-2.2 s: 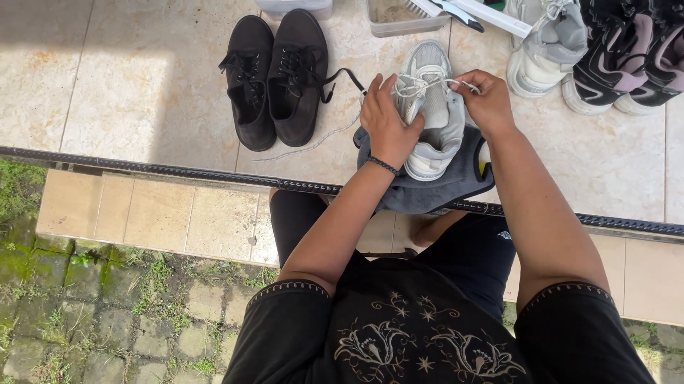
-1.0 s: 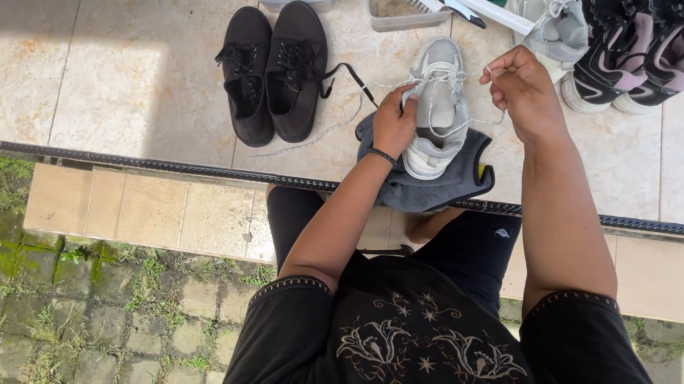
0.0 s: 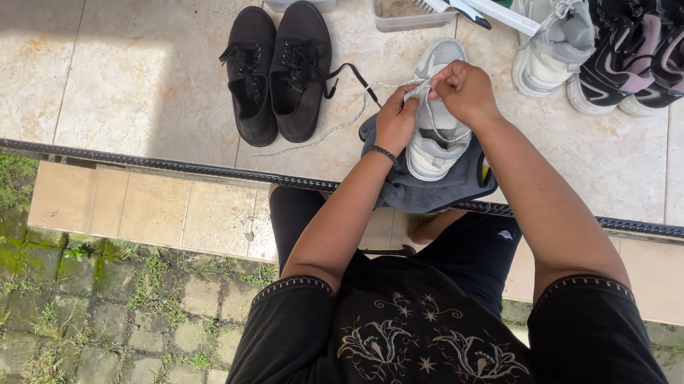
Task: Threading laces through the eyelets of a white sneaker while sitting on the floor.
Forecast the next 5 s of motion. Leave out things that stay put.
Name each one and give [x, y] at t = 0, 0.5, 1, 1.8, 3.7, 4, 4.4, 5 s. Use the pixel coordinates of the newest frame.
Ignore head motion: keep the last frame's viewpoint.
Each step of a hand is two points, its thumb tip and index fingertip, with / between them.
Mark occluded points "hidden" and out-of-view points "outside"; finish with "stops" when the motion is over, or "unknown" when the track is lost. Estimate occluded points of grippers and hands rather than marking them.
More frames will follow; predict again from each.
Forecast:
white shoelace: [425, 92] [423, 85] [423, 79] [338, 101] hidden [461, 83] [452, 83] [456, 81]
left hand: [415, 96]/[421, 87] [415, 82]/[421, 82] [414, 77]/[415, 65] [159, 132]/[147, 126] unknown
right hand: [437, 83]/[433, 85] [427, 89]/[429, 85] [433, 84]/[439, 78] [443, 119]/[462, 85] [467, 93]/[466, 86] [470, 90]/[466, 88] [470, 92]/[467, 91] [483, 81]/[467, 81]

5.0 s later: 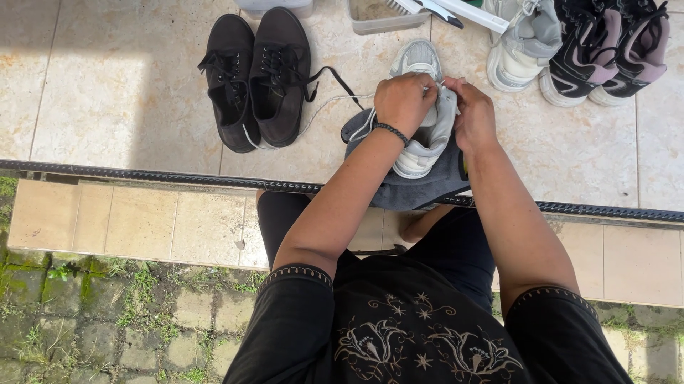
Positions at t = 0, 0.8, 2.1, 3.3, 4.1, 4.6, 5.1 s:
white shoelace: [434, 81] [453, 79] [405, 88] [362, 85] [411, 92] [421, 79] [413, 77]
left hand: [430, 89]/[430, 91] [414, 110]/[404, 76] [395, 99]/[403, 95] [173, 22]/[196, 24] [383, 89]/[395, 96] [409, 66]/[405, 70] outside/[390, 8]
right hand: [460, 80]/[444, 80] [681, 12]/[673, 23] [415, 88]/[425, 78] [435, 113]/[454, 82] [444, 108]/[452, 88] [437, 102]/[444, 92] [453, 97]/[452, 94]

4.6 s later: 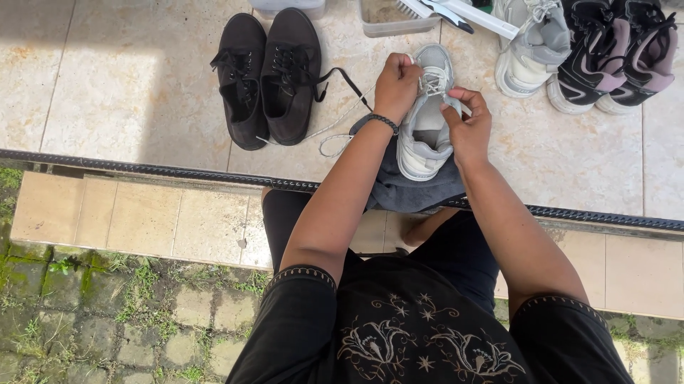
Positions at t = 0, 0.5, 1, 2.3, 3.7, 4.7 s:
white shoelace: [427, 80] [421, 76] [447, 81] [438, 88] [471, 94] [456, 89]
left hand: [416, 67]/[411, 71] outside/[400, 6] [468, 36]/[484, 21] [428, 98]/[427, 101] [425, 115]/[417, 86] [414, 107]/[409, 99]
right hand: [443, 103]/[450, 94] [459, 99]/[458, 96] [459, 97]/[457, 95] [457, 94]/[455, 93] [664, 20]/[631, 51] [494, 74]/[495, 69]

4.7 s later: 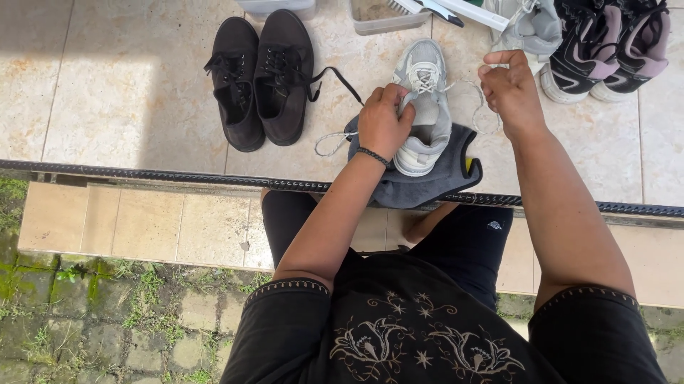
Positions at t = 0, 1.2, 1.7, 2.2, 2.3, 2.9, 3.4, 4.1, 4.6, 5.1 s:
white shoelace: [449, 85] [415, 88] [416, 88] [395, 84] [371, 88] [411, 93] [410, 94] [406, 82] [429, 86] [430, 90]
left hand: [408, 106]/[403, 97] [404, 100]/[411, 94] [408, 94]/[411, 97] [274, 22]/[291, 22] [166, 59]/[183, 55] [399, 105]/[401, 99] [398, 97]/[400, 100] outside/[310, 33] [431, 51]/[441, 37] [432, 98]/[436, 90]
right hand: [486, 69]/[487, 64] [413, 96]/[422, 87] [411, 100]/[423, 90] [426, 116]/[444, 82] [427, 121]/[447, 84] [427, 123]/[436, 91] [425, 124]/[433, 94] [432, 114]/[437, 96] [436, 105]/[439, 99] [441, 101]/[441, 96]

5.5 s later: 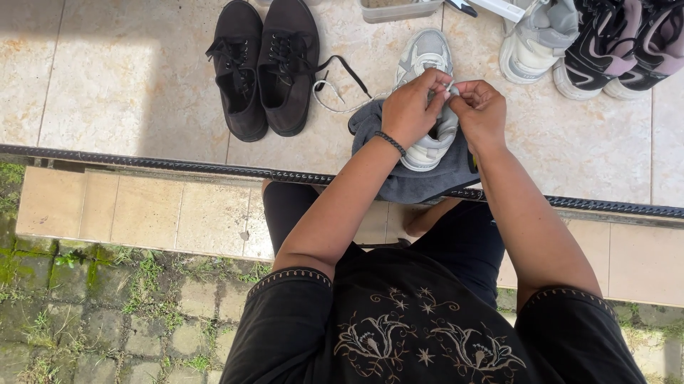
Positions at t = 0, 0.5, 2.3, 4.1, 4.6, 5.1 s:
white shoelace: [441, 81] [439, 84] [463, 85] [475, 40] [444, 39] [447, 38]
left hand: [441, 93]/[447, 90] [437, 101]/[436, 99] [432, 111]/[419, 77] [483, 54]/[516, 31] [440, 2]/[437, 7] [447, 10]/[471, 5]
right hand: [451, 98]/[453, 90] [451, 95]/[451, 89] outside outside [498, 30]/[504, 26] [461, 34]/[484, 30]

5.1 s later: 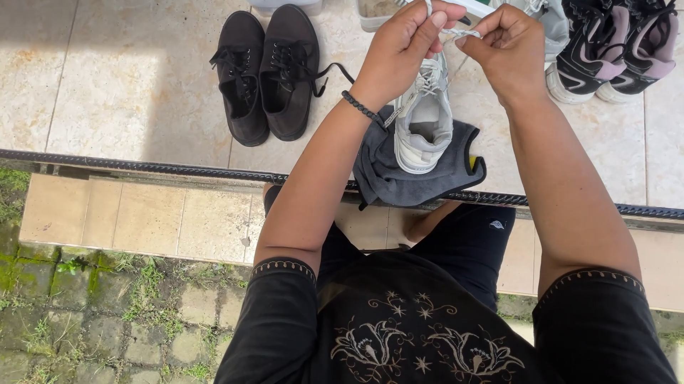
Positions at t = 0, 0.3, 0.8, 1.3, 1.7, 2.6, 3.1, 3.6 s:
white shoelace: [440, 45] [441, 48] [425, 93] [427, 95] [442, 86] [437, 84] [440, 83] [425, 92]
left hand: [439, 17]/[462, 13] [407, 22]/[428, 21] [368, 96]/[354, 112] [399, 92]/[398, 100] [438, 71]/[443, 72] [420, 83]/[431, 78] [425, 83]/[422, 82] [386, 94]/[392, 95]
right hand: [455, 41]/[476, 37] [514, 23]/[524, 34] [491, 93]/[508, 72] [474, 91]/[474, 89] [456, 60]/[467, 52] [440, 80]/[440, 86] [452, 74]/[451, 74] [469, 89]/[468, 94]

